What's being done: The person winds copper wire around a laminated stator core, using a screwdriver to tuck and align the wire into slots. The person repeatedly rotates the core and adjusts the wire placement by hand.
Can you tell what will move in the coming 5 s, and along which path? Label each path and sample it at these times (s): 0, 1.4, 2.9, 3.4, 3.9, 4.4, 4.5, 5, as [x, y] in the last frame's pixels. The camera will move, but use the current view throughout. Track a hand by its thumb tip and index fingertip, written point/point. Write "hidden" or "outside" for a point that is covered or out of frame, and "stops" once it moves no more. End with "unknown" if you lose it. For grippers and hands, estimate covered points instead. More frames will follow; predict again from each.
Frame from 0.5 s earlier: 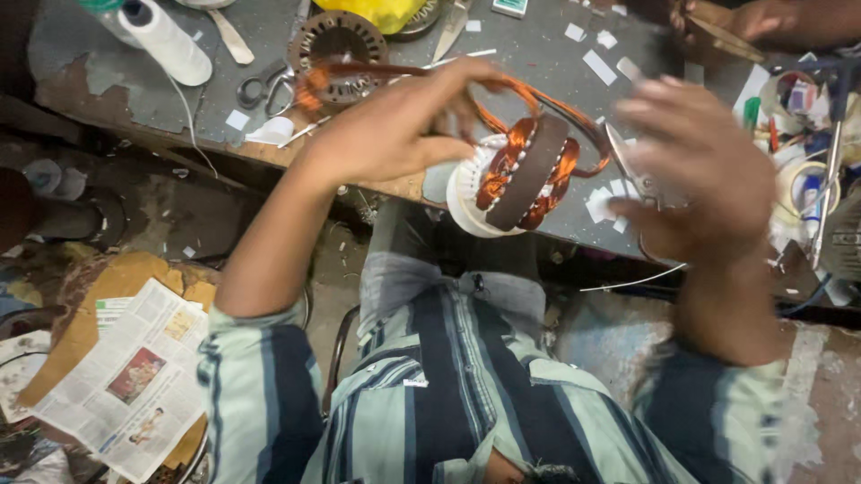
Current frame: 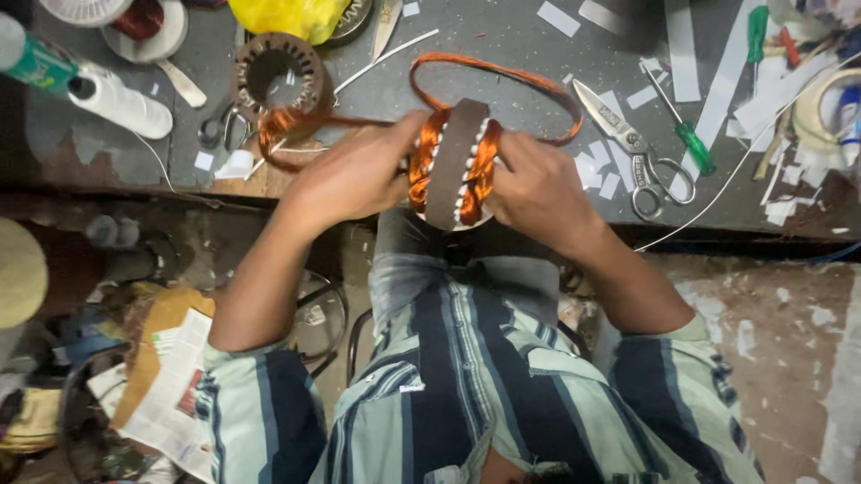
stator core with copper windings: [455, 165] [431, 173] [424, 169] [414, 175] [384, 180] [474, 161] [469, 165] [491, 159]
loose copper wire coil: [312, 137] [575, 184] [617, 191] [612, 187] [552, 190] [584, 191] [584, 188] [605, 200]
left hand: [411, 175]/[425, 115] [410, 199]/[421, 174] [421, 151]/[409, 142] [403, 145]/[396, 132] [381, 162]/[371, 140] [458, 160]/[458, 141] [455, 162]/[457, 146] [447, 157]/[453, 126]
right hand: [492, 187]/[494, 172] [480, 199]/[488, 194] [525, 159]/[520, 147] [515, 176]/[505, 157] [562, 190]/[546, 156] [675, 197]/[663, 189] [683, 197]/[680, 187] [518, 210]/[520, 214]

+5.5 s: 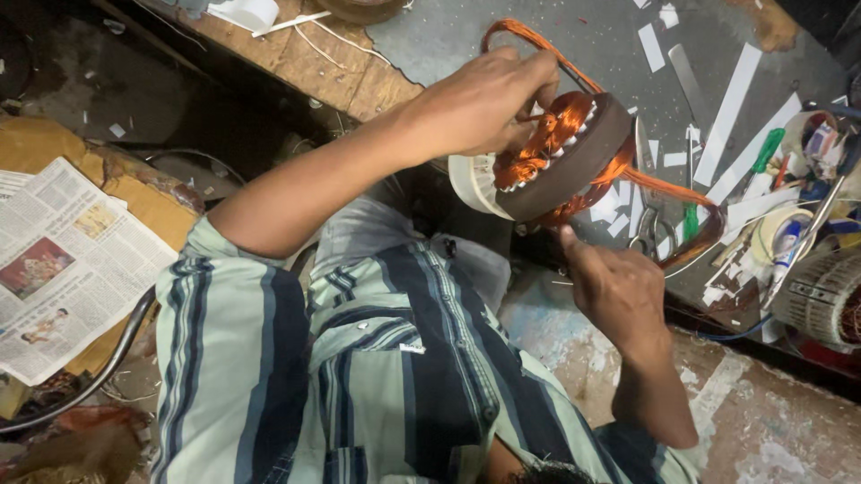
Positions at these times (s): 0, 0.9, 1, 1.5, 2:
stator core with copper windings: [565, 159] [526, 142] [519, 147] [524, 153] [519, 147]
loose copper wire coil: [669, 215] [603, 177] [607, 186] [612, 212] [613, 212]
left hand: [543, 139]/[541, 92] [535, 118]/[548, 100] [531, 125]/[541, 104] [538, 101]/[545, 93] [512, 60]/[522, 44]
right hand: [579, 258]/[565, 231] [668, 202]/[703, 150] [688, 189]/[689, 142] [674, 231]/[671, 215] [677, 230]/[670, 218]

